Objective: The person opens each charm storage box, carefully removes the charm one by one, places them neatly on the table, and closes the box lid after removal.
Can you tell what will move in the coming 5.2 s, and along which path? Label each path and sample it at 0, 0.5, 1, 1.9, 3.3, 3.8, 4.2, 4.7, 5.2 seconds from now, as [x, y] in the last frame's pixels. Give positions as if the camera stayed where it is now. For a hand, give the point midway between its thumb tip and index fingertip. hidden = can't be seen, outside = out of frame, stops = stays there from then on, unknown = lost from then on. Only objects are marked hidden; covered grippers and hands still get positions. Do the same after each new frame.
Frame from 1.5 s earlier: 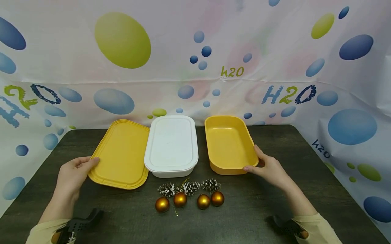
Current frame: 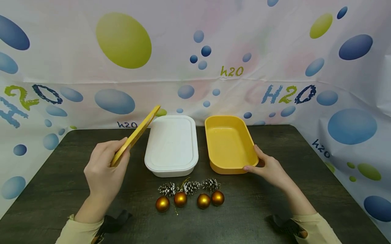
yellow plastic lid: [136, 136] [149, 138] [168, 140] [195, 149] [219, 141] [229, 140] stops
left hand: [125, 143] [155, 153] [179, 158] [207, 168] [194, 158] [207, 156] [210, 158] stops
right hand: [250, 156] [249, 155] [233, 147] [220, 148] [247, 135] [251, 137] [252, 138] stops

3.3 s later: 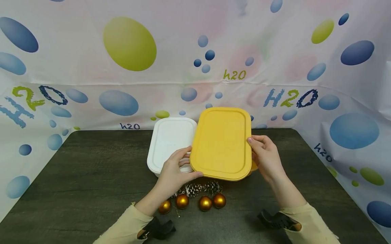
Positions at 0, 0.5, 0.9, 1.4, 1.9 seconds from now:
yellow plastic lid: [222, 143] [231, 142] stops
left hand: [197, 160] [209, 158] [212, 160] stops

